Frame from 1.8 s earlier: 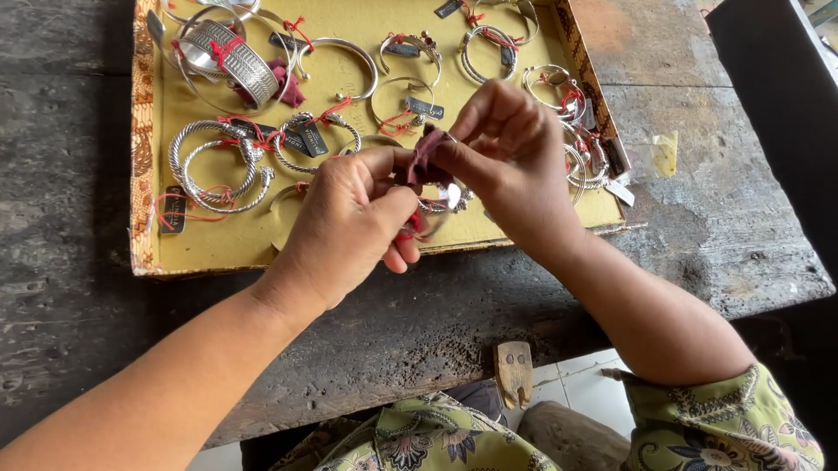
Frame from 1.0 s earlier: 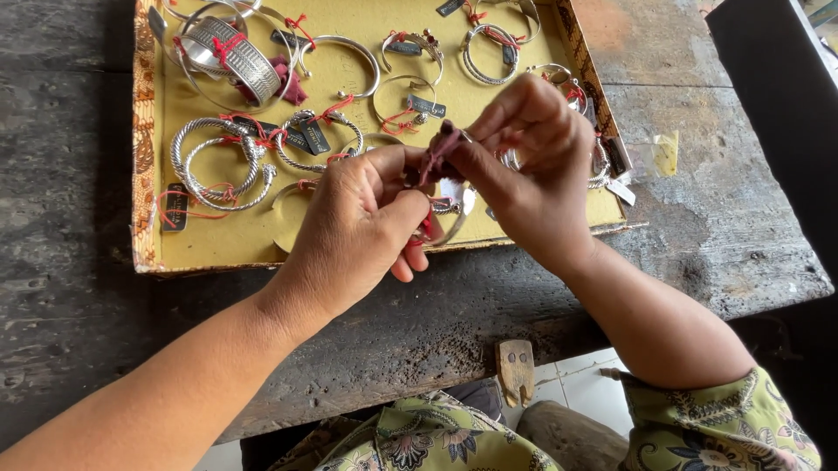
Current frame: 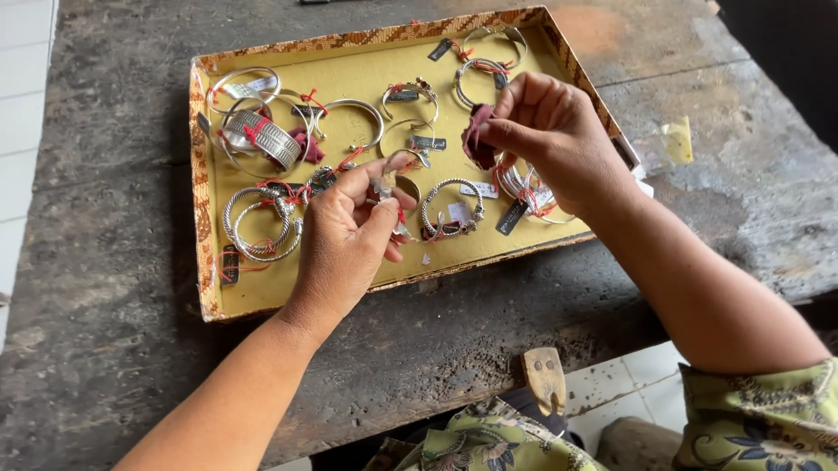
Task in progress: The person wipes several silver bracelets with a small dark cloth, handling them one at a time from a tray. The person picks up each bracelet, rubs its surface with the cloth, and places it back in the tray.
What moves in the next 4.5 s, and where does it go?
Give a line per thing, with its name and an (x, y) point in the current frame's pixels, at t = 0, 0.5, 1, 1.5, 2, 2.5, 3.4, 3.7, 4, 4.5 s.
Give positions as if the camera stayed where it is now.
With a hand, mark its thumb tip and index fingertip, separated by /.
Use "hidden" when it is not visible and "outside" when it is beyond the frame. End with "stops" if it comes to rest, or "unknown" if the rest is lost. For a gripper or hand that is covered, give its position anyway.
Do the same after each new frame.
small maroon polishing cloth: (478, 135) (515, 100) (448, 199) (434, 185) (422, 174) hidden hidden (428, 183) stops
silver cuff bracelet with flower ornament: (397, 192) (415, 196) (427, 212) (421, 217) (433, 214) (425, 225) (427, 242) (436, 206) (429, 232) (426, 211)
left hand: (391, 200)/(411, 160) (424, 212)/(421, 167) (448, 233)/(439, 222) (437, 221)/(430, 232) (440, 238)/(433, 238) (446, 237)/(464, 247) (436, 222)/(449, 237) (435, 227)/(446, 240) (432, 219)/(444, 231) (432, 226)/(438, 245)
right hand: (477, 130)/(495, 124) (522, 90)/(541, 81) (457, 177)/(436, 166) (439, 195)/(413, 184) (415, 191)/(399, 174) (434, 218)/(409, 186) (428, 221)/(399, 194) (417, 186)/(410, 171) (421, 210)/(398, 186) (430, 175)/(415, 159)

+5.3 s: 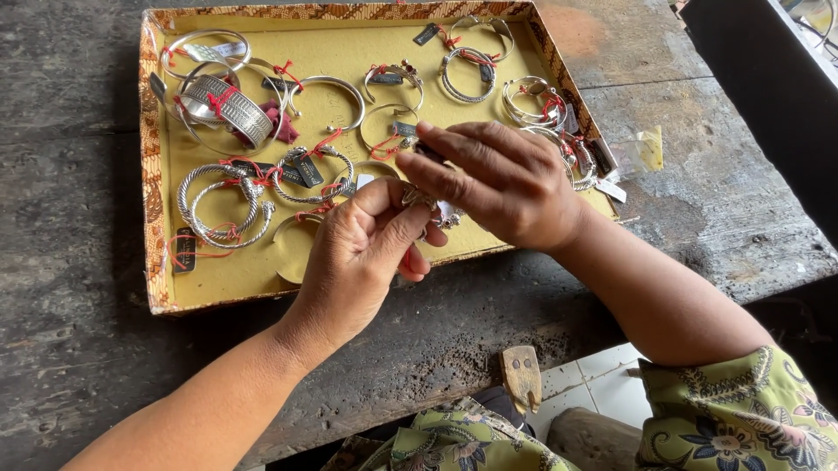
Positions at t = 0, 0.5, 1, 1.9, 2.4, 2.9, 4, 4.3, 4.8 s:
small maroon polishing cloth: (429, 153) (426, 156) (423, 159) (434, 147) (415, 181) (455, 120) (420, 157) (418, 180) (441, 182)
silver cuff bracelet with flower ornament: (419, 199) (419, 194) (430, 195) (441, 192) (415, 196) (403, 164) (411, 193) (406, 199) (415, 193)
left hand: (427, 205)/(433, 219) (427, 205)/(438, 225) (430, 217)/(429, 234) (434, 224)/(437, 211) (414, 200)/(418, 215) (398, 190)/(411, 191) (410, 206)/(415, 217) (409, 203)/(414, 213) (412, 200)/(418, 191)
right hand: (442, 193)/(406, 160) (422, 163)/(412, 143) (420, 167)/(411, 147) (430, 157)/(427, 139) (421, 181)/(410, 156) (451, 126)/(452, 105) (415, 163)/(424, 159) (410, 188)/(416, 190) (424, 194)/(418, 180)

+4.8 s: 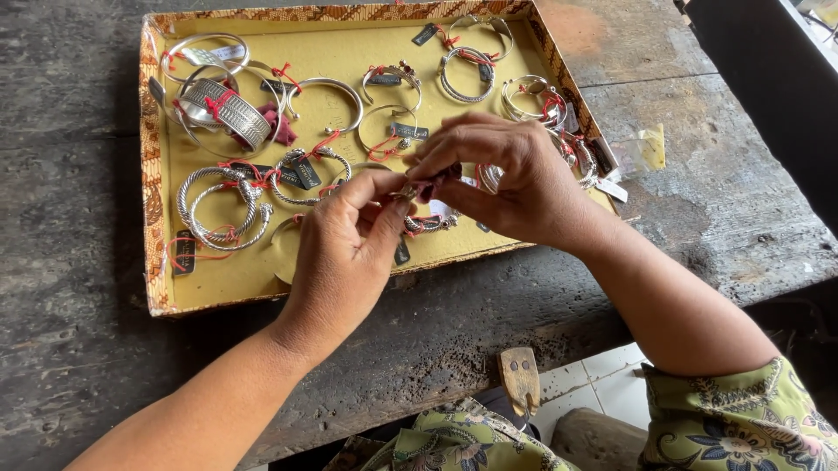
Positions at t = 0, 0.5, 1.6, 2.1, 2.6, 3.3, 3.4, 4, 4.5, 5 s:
small maroon polishing cloth: (437, 181) (444, 180) (430, 188) (422, 177) (430, 163) (407, 183) (407, 186) (405, 200) (402, 189) (383, 217)
silver cuff bracelet with flower ornament: (411, 191) (403, 167) (394, 168) (386, 178) (388, 180) (388, 186) (386, 185) (386, 177) (391, 187) (386, 188)
left hand: (409, 198)/(415, 189) (368, 166)/(350, 102) (427, 217)/(375, 95) (430, 223)/(381, 112) (433, 226)/(390, 114) (425, 232)/(403, 130) (425, 234)/(395, 125) (430, 222)/(394, 120) (429, 240)/(398, 141) (419, 229)/(389, 136)
right hand: (420, 192)/(414, 179) (421, 183)/(408, 161) (414, 201)/(413, 171) (408, 196)/(404, 180) (424, 179)/(417, 172) (400, 191)/(396, 176) (400, 193)/(396, 180) (395, 201)/(387, 190) (394, 195)/(405, 184) (379, 228)/(387, 214)

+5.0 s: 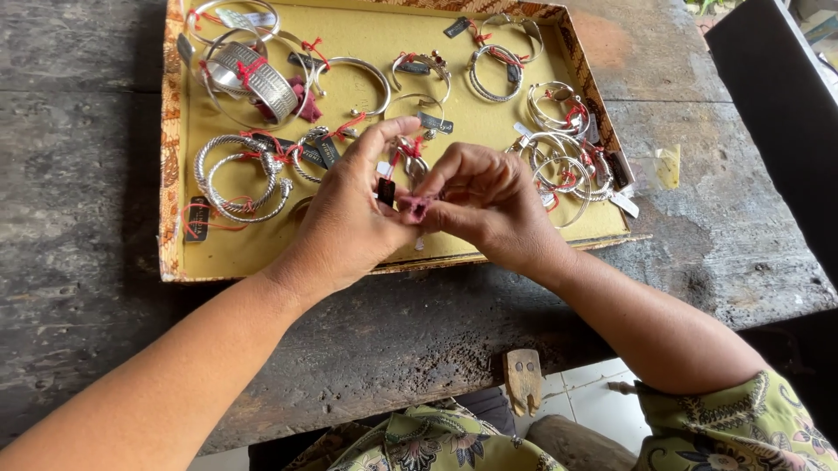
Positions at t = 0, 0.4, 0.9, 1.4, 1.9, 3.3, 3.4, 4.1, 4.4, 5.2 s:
small maroon polishing cloth: (415, 205) (415, 196) (408, 192) (412, 191) (420, 195) (481, 149) (476, 148) (445, 141) (455, 130) (442, 185)
silver cuff bracelet with flower ornament: (414, 177) (409, 168) (398, 162) (396, 163) (401, 169) (466, 189) (461, 187) (437, 176) (439, 167) (410, 164)
left hand: (442, 222)/(424, 125) (439, 213)/(408, 125) (430, 207)/(397, 120) (423, 209)/(389, 118) (431, 210)/(396, 127) (458, 204)/(460, 218) (456, 206)/(462, 212) (428, 192)/(433, 206) (425, 191)/(430, 206) (376, 125)/(394, 81)
right hand: (411, 216)/(419, 202) (412, 204)/(425, 189) (405, 196)/(417, 181) (405, 193)/(418, 182) (410, 195)/(425, 182) (477, 151)/(447, 139) (475, 148)/(447, 136) (444, 149)/(424, 124) (455, 138)/(442, 111) (411, 196)/(411, 193)

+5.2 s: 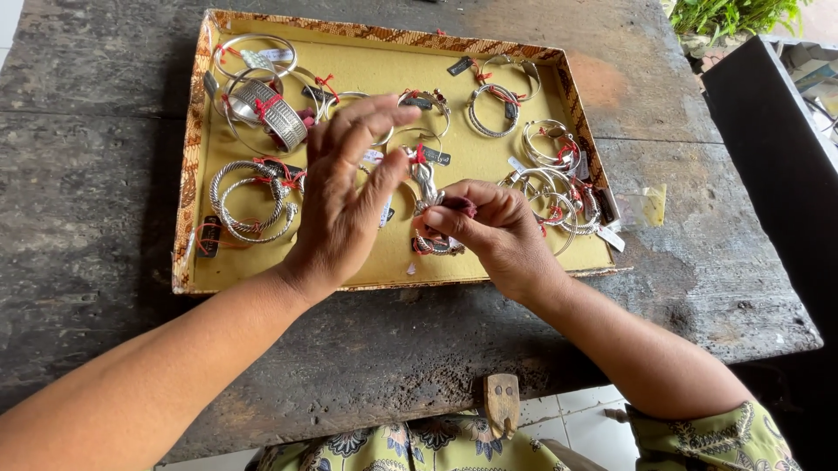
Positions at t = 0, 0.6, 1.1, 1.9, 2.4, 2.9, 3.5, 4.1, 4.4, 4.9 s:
small maroon polishing cloth: (456, 208) (459, 208) (461, 207) (441, 213) (464, 195) (480, 182) (476, 190) (460, 200) (481, 174) (449, 176)
silver cuff bracelet with flower ornament: (426, 187) (425, 190) (417, 191) (405, 180) (418, 174) (431, 179) (440, 209) (416, 153) (411, 165) (421, 179)
left hand: (396, 153)/(415, 110) (458, 252)/(447, 129) (455, 231)/(441, 151) (428, 217)/(408, 137) (433, 194)/(403, 163) (447, 204)/(397, 181) (455, 234)/(408, 205) (390, 155)/(376, 172) (405, 166)/(382, 169) (406, 175)/(417, 199)
right hand: (425, 217)/(425, 214) (438, 222)/(437, 231) (436, 217)/(429, 227) (441, 215)/(421, 200) (463, 200)/(447, 191) (466, 194)/(464, 165) (466, 183)/(452, 178) (448, 196)/(436, 172) (469, 180)/(467, 157) (431, 186)/(433, 173)

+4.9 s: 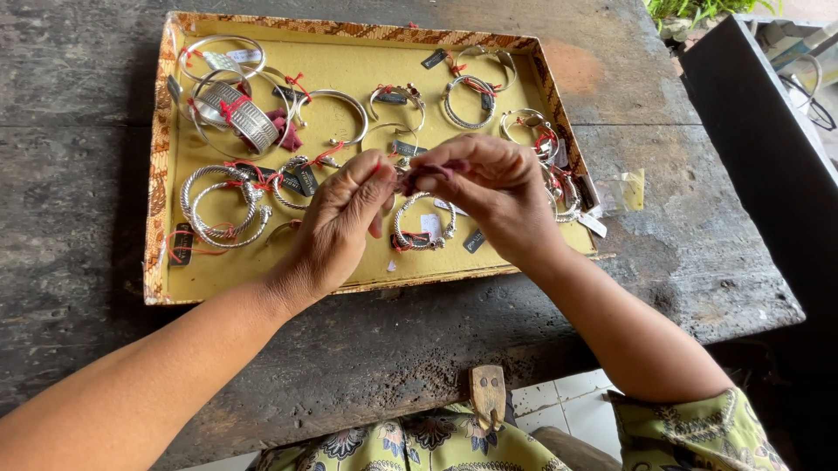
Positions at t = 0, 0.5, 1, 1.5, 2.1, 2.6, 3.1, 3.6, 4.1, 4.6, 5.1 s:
small maroon polishing cloth: (429, 173) (479, 106) (410, 170) (424, 143) (437, 145) (415, 168) (438, 155) (444, 155) (433, 174) (434, 163) (434, 189)
silver cuff bracelet with flower ornament: (403, 177) (416, 156) (411, 143) (421, 178) (430, 184) (420, 190) (424, 178) (432, 193) (414, 189) (426, 198) (423, 205)
left hand: (387, 173)/(400, 197) (390, 173)/(412, 190) (405, 183)/(420, 185) (413, 194)/(428, 207) (418, 202)/(435, 217) (412, 195)/(426, 214) (410, 194)/(411, 220) (413, 210)/(409, 234) (396, 195)/(401, 222) (417, 206)/(432, 219) (419, 206)/(433, 207)
right hand: (412, 183)/(413, 171) (460, 112)/(468, 100) (426, 172)/(414, 161) (431, 145)/(434, 144) (443, 141)/(440, 141) (416, 162)/(413, 162) (446, 148)/(439, 145) (458, 148)/(444, 142) (433, 176)/(425, 162) (436, 170)/(432, 169) (423, 190)/(416, 181)

